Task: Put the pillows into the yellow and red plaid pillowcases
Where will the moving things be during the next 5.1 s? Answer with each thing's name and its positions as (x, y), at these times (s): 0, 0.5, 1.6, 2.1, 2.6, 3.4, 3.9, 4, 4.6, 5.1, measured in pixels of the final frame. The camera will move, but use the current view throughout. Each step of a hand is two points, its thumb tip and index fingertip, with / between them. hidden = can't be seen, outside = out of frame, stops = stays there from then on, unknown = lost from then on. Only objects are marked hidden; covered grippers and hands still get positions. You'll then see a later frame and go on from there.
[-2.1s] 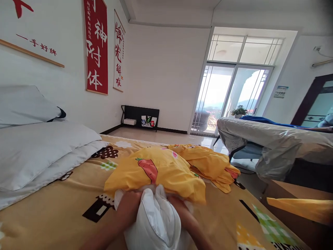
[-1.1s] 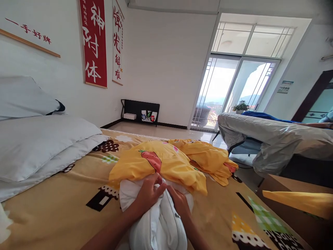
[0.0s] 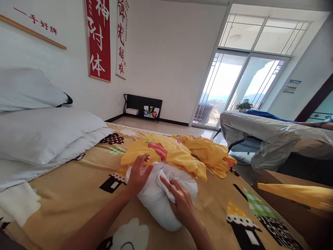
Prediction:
white pillow: (162, 192) (165, 191) (179, 188) (161, 177) (170, 180) (173, 178) (160, 168) (155, 177) (151, 180) (173, 181)
yellow carrot-print pillowcase: (163, 155) (167, 152) (172, 148) (166, 147) (167, 151) (166, 150) (156, 142) (151, 150) (154, 146) (168, 146)
left hand: (149, 164)/(150, 162) (145, 166)/(150, 157) (158, 154)/(162, 151) (143, 155)/(144, 153) (147, 169)/(148, 167) (147, 162)/(149, 163) (136, 155)/(138, 156) (127, 168)/(130, 168) (159, 162)/(166, 153) (182, 132)/(181, 138)
right hand: (173, 197)/(161, 176) (180, 199)/(173, 179) (191, 209)/(186, 189) (163, 171)/(153, 164) (168, 164)/(167, 165) (166, 182)/(155, 172) (146, 161)/(142, 158) (142, 189)/(135, 179) (160, 178)/(157, 176) (191, 168)/(191, 170)

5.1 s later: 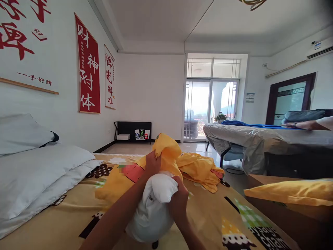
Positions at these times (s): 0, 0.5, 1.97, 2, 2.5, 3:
white pillow: (154, 205) (140, 217) (152, 194) (152, 194) (142, 191) (143, 191)
yellow carrot-print pillowcase: (148, 169) (146, 167) (136, 169) (136, 169) (132, 164) (128, 167)
left hand: (159, 153)/(160, 159) (109, 181)/(105, 181) (130, 190)/(129, 199) (127, 189)/(127, 197) (121, 186)/(121, 193) (118, 192)/(117, 201)
right hand: (169, 187)/(169, 189) (149, 219)/(139, 212) unknown

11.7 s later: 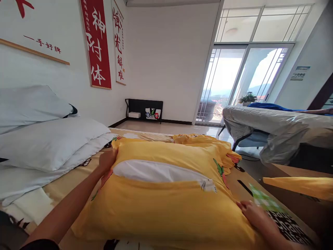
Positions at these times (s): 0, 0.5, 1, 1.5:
white pillow: (161, 173) (159, 156) (157, 162) (162, 162)
yellow carrot-print pillowcase: (166, 192) (165, 186) (160, 190) (164, 190)
left hand: (119, 153)/(115, 157) (131, 162)/(131, 167) (129, 163)/(127, 167) (152, 177)/(146, 180)

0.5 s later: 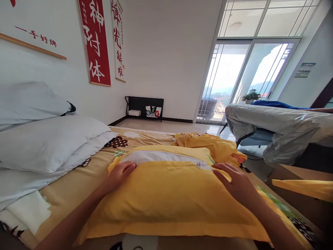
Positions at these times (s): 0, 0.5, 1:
left hand: (133, 165)/(133, 170) (131, 166)/(129, 170) (156, 181)/(149, 184)
right hand: (216, 173)/(212, 171) (190, 172)/(198, 183) (200, 171)/(196, 156)

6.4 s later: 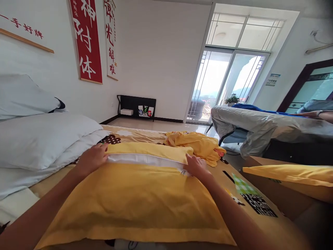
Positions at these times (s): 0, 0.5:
yellow carrot-print pillowcase: (143, 193) (141, 181)
left hand: (109, 156)/(109, 157) (178, 173)/(175, 174)
right hand: (189, 162)/(186, 153) (196, 160)/(193, 155)

